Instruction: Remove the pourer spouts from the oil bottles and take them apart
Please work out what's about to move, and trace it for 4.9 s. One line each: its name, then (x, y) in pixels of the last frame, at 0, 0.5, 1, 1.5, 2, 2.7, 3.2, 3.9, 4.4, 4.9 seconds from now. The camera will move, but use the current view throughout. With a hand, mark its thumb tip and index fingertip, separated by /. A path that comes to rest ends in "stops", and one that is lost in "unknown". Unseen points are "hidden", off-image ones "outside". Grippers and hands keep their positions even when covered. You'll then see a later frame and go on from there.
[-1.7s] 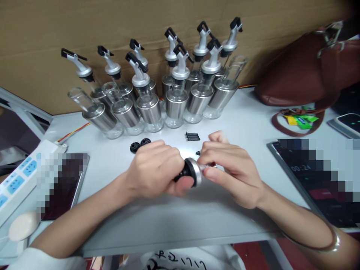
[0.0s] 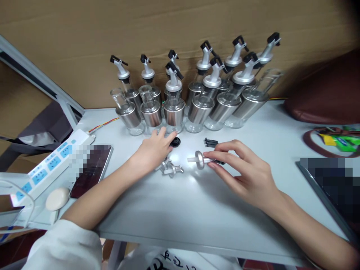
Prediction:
silver pourer spout body: (200, 160) (199, 161) (198, 162) (197, 163) (197, 162) (197, 162) (197, 162) (196, 162) (185, 161) (182, 164)
black rubber stopper: (175, 142) (178, 145) (182, 143) (182, 143) (182, 143) (182, 143) (183, 142) (176, 140) (173, 137) (173, 137)
left hand: (171, 145)/(173, 135) (178, 150)/(177, 141) (168, 144)/(175, 144) (180, 144)/(180, 140) (166, 148)/(169, 134) (170, 146)/(170, 138) (171, 144)/(186, 141) (173, 146)/(178, 136) (175, 195)/(181, 160) (170, 191)/(178, 165)
right hand: (211, 161)/(203, 157) (210, 162)/(201, 158) (209, 163)/(202, 160) (208, 164)/(201, 161) (209, 164)/(203, 160) (208, 164)/(202, 160) (208, 165)/(201, 161) (207, 165)/(200, 161) (196, 175)/(190, 172) (195, 179)/(184, 173)

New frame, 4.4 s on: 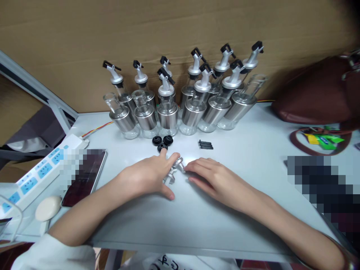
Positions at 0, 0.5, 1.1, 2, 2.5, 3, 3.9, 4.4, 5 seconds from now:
glass oil bottle with steel sleeve: (168, 116) (168, 116) (168, 116) (168, 116) (166, 116) (221, 185) (223, 217) (220, 214) (216, 205)
silver pourer spout with black stopper: (165, 88) (165, 88) (165, 88) (165, 88) (166, 86) (256, 152) (249, 203) (256, 184) (255, 186)
black plastic spout lever: (166, 76) (166, 76) (166, 76) (166, 76) (167, 73) (283, 132) (270, 189) (274, 161) (260, 179)
small black spout tip cap: (160, 72) (160, 72) (160, 72) hidden hidden (261, 127) (249, 185) (257, 156) hidden
left hand: (171, 198)/(176, 162) (166, 195)/(174, 168) (165, 198)/(177, 165) (231, 244)/(232, 235) (226, 243)/(240, 237) (222, 246)/(220, 233) unknown
right hand: (190, 177)/(185, 174) (190, 181)/(179, 176) (193, 176)/(181, 164) (167, 103)/(174, 79) (157, 89)/(160, 81) (240, 163)/(223, 141) (252, 224)/(222, 176) (287, 196)/(225, 177) (251, 185)/(255, 182)

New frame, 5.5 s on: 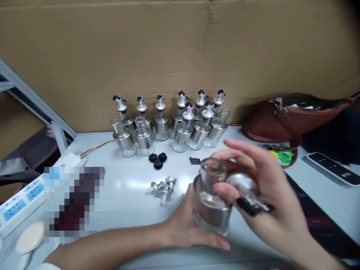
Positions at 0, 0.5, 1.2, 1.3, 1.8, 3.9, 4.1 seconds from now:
glass oil bottle with steel sleeve: (211, 204) (165, 130) (161, 137) stops
silver pourer spout with black stopper: (244, 189) (180, 122) (169, 130) (169, 129) (198, 147) (210, 160) (208, 161)
black plastic spout lever: (253, 208) (177, 127) (167, 133) (166, 132) (202, 150) (219, 158) (220, 160)
left hand: (241, 257)/(221, 192) (229, 237)/(223, 211) (226, 237)/(223, 211) (225, 237)/(223, 212) (224, 232)/(223, 212) (129, 175)/(120, 161) (186, 201)/(184, 188)
right hand: (215, 182)/(220, 155) (167, 115)/(166, 113) (161, 126)/(159, 123) (160, 126)/(159, 123) (179, 141)/(187, 146) (203, 162)/(213, 151) (202, 164)/(207, 155)

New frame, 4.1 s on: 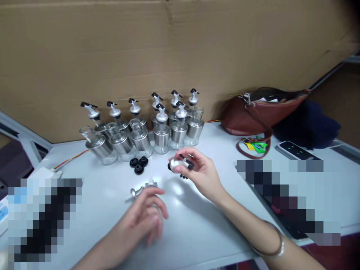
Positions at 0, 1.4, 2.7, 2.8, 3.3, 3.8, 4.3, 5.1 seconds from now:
silver pourer spout with black stopper: (178, 164) (178, 224) (172, 217) (172, 213) (173, 214) (169, 206) stops
black plastic spout lever: (187, 161) (186, 210) (183, 214) (183, 208) (179, 205) (189, 172) (188, 168) (180, 167)
small black spout tip cap: hidden hidden (187, 221) (186, 216) (184, 207) (182, 200) stops
left hand: (155, 207)/(159, 192) (194, 248)/(193, 231) (188, 220)/(182, 238) (184, 214)/(179, 234) (186, 216)/(176, 225) (179, 205)/(173, 214) stops
right hand: (172, 168)/(178, 157) (182, 222)/(180, 218) (162, 183)/(179, 216) (163, 176)/(178, 212) (160, 179)/(177, 210) (180, 152)/(193, 170) (186, 164)/(188, 166) (186, 165)/(182, 168)

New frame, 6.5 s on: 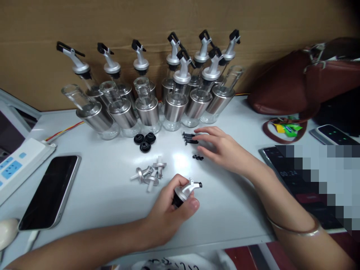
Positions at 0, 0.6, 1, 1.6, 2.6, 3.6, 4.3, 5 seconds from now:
silver pourer spout with black stopper: (184, 191) (183, 188) (183, 188) (183, 188) (180, 183) stops
small black spout tip cap: (200, 184) (197, 182) (197, 182) (198, 182) (191, 174) (201, 146) (203, 151) (206, 153)
left hand: (200, 195)/(188, 198) (190, 189)/(188, 197) (192, 191)/(189, 198) (192, 192)/(189, 197) (183, 183)/(187, 192) stops
right hand: (198, 146)/(190, 142) (198, 146)/(191, 148) (198, 145)/(192, 142) (199, 145)/(191, 145) (188, 171)/(196, 179) (203, 146)/(201, 149) (208, 156)/(207, 159) (210, 150)/(204, 155)

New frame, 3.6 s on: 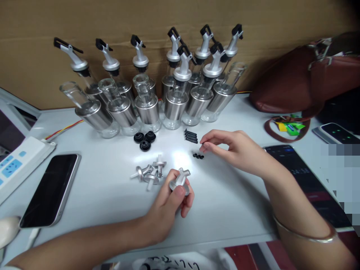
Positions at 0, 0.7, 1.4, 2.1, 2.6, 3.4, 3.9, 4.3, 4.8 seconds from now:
small black spout tip cap: (202, 145) (203, 149) (207, 151) (207, 155) (206, 163) (209, 158) (207, 153) (207, 158) (205, 157)
right hand: (204, 145)/(201, 147) (209, 154)/(207, 158) (210, 149)/(205, 154) (208, 149)/(206, 154) (207, 159)/(211, 161) (208, 161)/(207, 160) (211, 154)/(208, 155) (211, 158)/(206, 160) (204, 160)/(201, 157)

